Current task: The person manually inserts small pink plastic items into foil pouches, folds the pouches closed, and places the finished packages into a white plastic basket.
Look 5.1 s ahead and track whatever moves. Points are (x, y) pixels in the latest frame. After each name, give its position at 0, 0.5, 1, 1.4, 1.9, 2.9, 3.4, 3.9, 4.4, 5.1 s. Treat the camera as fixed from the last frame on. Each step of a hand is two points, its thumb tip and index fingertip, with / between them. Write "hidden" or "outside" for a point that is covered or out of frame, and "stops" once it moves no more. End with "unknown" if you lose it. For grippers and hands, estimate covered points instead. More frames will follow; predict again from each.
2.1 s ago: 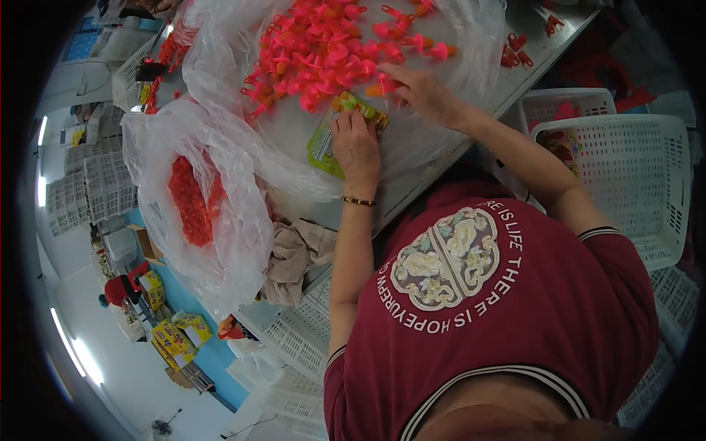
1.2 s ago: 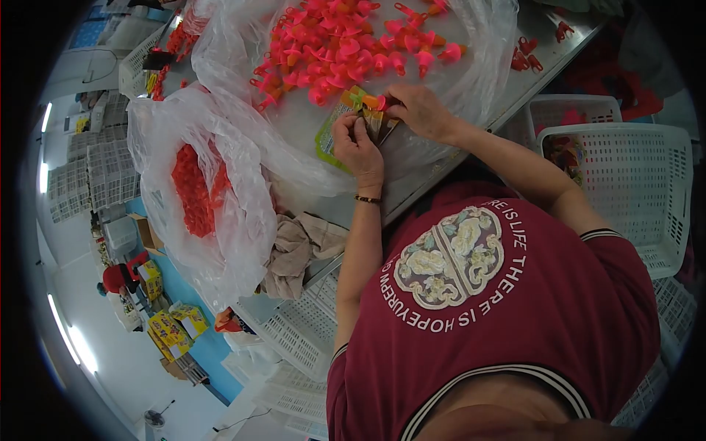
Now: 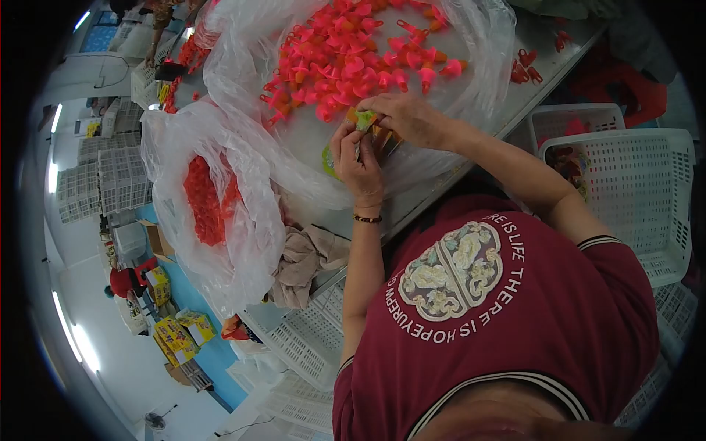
green and yellow foil pouch: (360, 130) (357, 132) (369, 145) (375, 150) (384, 149) (582, 170) (578, 164) stops
green and yellow foil pouch: hidden hidden hidden hidden hidden (367, 141) (367, 138) (365, 139) (358, 141) (351, 146)
pink and orange plastic toy: hidden hidden hidden hidden hidden hidden hidden hidden (416, 113) (385, 111)
left hand: (365, 134)/(361, 133) (352, 128)/(350, 124) (362, 124)/(368, 121) (362, 130)/(364, 127) (316, 139)/(325, 134) (347, 148)/(346, 141) (371, 146)/(361, 133) (377, 139)/(366, 129) (391, 143)/(381, 131) (374, 135)/(371, 134)
right hand: (380, 120)/(363, 105) (376, 127)/(363, 98) (383, 125)/(372, 119) (389, 129)/(376, 117) (405, 124)/(403, 112) (574, 189)/(577, 186) (439, 68)/(432, 51) (408, 64)/(401, 56) (429, 106)/(421, 98) (399, 119)/(392, 107)

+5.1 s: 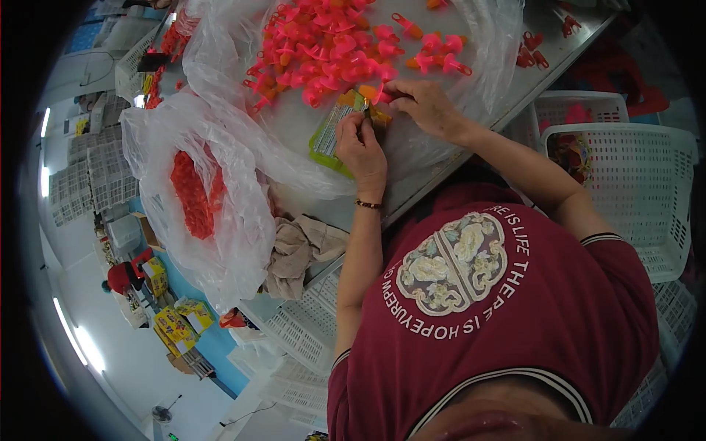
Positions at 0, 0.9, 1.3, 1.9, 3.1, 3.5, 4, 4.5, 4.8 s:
green and yellow foil pouch: (341, 132) (344, 129) (348, 129) (350, 125) (354, 125) (374, 128) (581, 131) (582, 169) (577, 151)
pink and orange plastic toy: (378, 95) (389, 108) (386, 111) hidden hidden hidden hidden hidden hidden
left hand: (366, 120)/(362, 119) (369, 122)/(367, 120) (370, 124)/(367, 120) (371, 120)/(368, 118) (350, 125)/(357, 126) (331, 132)/(343, 126) (346, 128)/(344, 121) (371, 129)/(357, 115) (371, 123)/(357, 113)
right hand: (393, 103)/(386, 90) (411, 103)/(395, 96) (393, 101)/(374, 83) (383, 109)/(364, 65) (378, 122)/(366, 94) (389, 134)/(400, 117) (608, 133)/(606, 131) (569, 197)/(570, 198) (520, 141)/(516, 142)

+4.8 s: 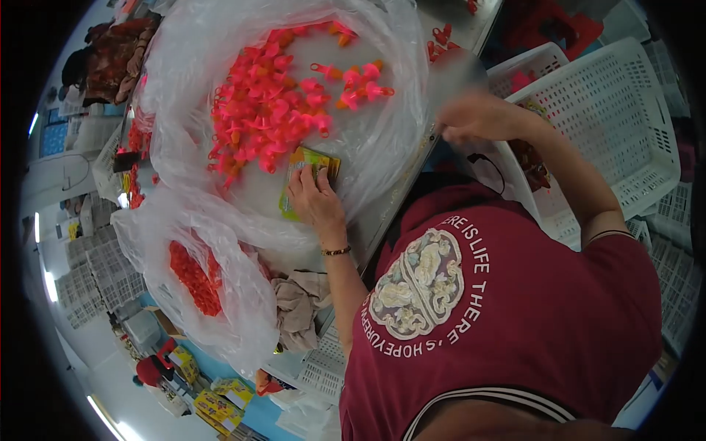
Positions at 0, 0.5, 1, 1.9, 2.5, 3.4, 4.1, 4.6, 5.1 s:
pink and orange plastic toy: hidden (338, 112) (330, 145) (309, 157) (313, 159) hidden hidden hidden hidden
left hand: (323, 171)/(307, 166) (316, 168)/(306, 165) (308, 167)/(306, 168) (303, 179)/(300, 178) (304, 180)/(304, 181) (311, 177)/(308, 176) (296, 181)/(295, 176) (291, 178)/(297, 174) (296, 184)/(304, 179)
right hand: (451, 136)/(450, 137) (362, 96)/(363, 87) (343, 143)/(336, 135) (325, 153)/(319, 151) (332, 154)/(323, 150) (320, 158)/(287, 151) (315, 167)/(286, 148) (322, 166)/(292, 152) (312, 174)/(308, 167)

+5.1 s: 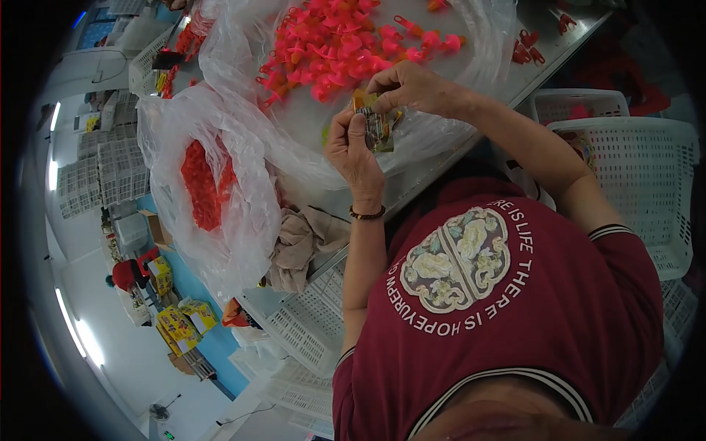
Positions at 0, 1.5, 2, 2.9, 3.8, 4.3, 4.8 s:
green and yellow foil pouch: (375, 123) (582, 145) stops
pink and orange plastic toy: hidden hidden hidden hidden (403, 97) (380, 94) (378, 93)
left hand: (352, 114)/(362, 113) (375, 121)/(368, 113) (377, 115)/(366, 108) (371, 110)/(367, 104) (369, 113)/(365, 110) stops
right hand: (373, 110)/(369, 103) (577, 164)/(581, 157) (343, 49)/(331, 22) (387, 40)/(379, 36) (403, 85)/(407, 81) (395, 91)/(391, 80) (393, 94)/(391, 86)

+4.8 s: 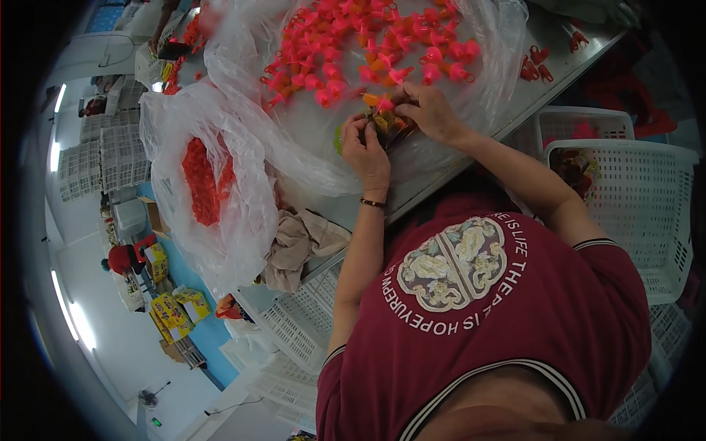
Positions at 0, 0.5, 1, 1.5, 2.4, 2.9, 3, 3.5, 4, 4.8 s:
green and yellow foil pouch: (373, 127) (375, 123) (375, 122) (375, 117) (381, 129) (377, 126) (375, 124) (379, 128) (414, 259) (387, 129)
left hand: (368, 123)/(365, 121) (366, 121)/(363, 118) (367, 121)/(364, 118) (374, 117)/(371, 114) (358, 108)/(366, 102) (357, 114)/(364, 114) (354, 115)/(361, 114) (365, 124)/(370, 120) (309, 129)/(317, 121) (398, 141)/(382, 117)
right hand: (396, 105)/(395, 97) (399, 98)/(396, 94) (394, 109)/(388, 105) (396, 109)/(379, 84) (389, 113)/(366, 87) (399, 116)/(392, 100) (396, 117)/(392, 103) (387, 114)/(379, 101) (459, 209)/(456, 198) (408, 119)/(400, 109)

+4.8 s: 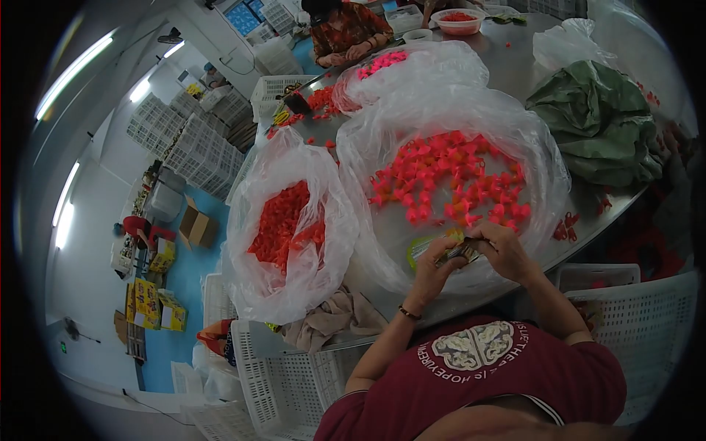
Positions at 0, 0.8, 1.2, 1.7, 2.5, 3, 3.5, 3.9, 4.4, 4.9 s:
pink and orange plastic toy: hidden hidden hidden hidden hidden (480, 235) (470, 231) (463, 238) (460, 235) (463, 246)
left hand: (462, 261)/(458, 242) (448, 263)/(443, 245) (447, 257)/(443, 246) (448, 252)/(445, 245) (446, 246)/(446, 240) (441, 244)/(438, 241) stops
right hand: (477, 247)/(474, 239) (631, 326)/(640, 318) (609, 299)/(613, 288) (580, 325)/(582, 318) (472, 234)/(469, 227) (492, 237)/(489, 230) (481, 239)/(480, 232) (471, 247)/(473, 241) stops

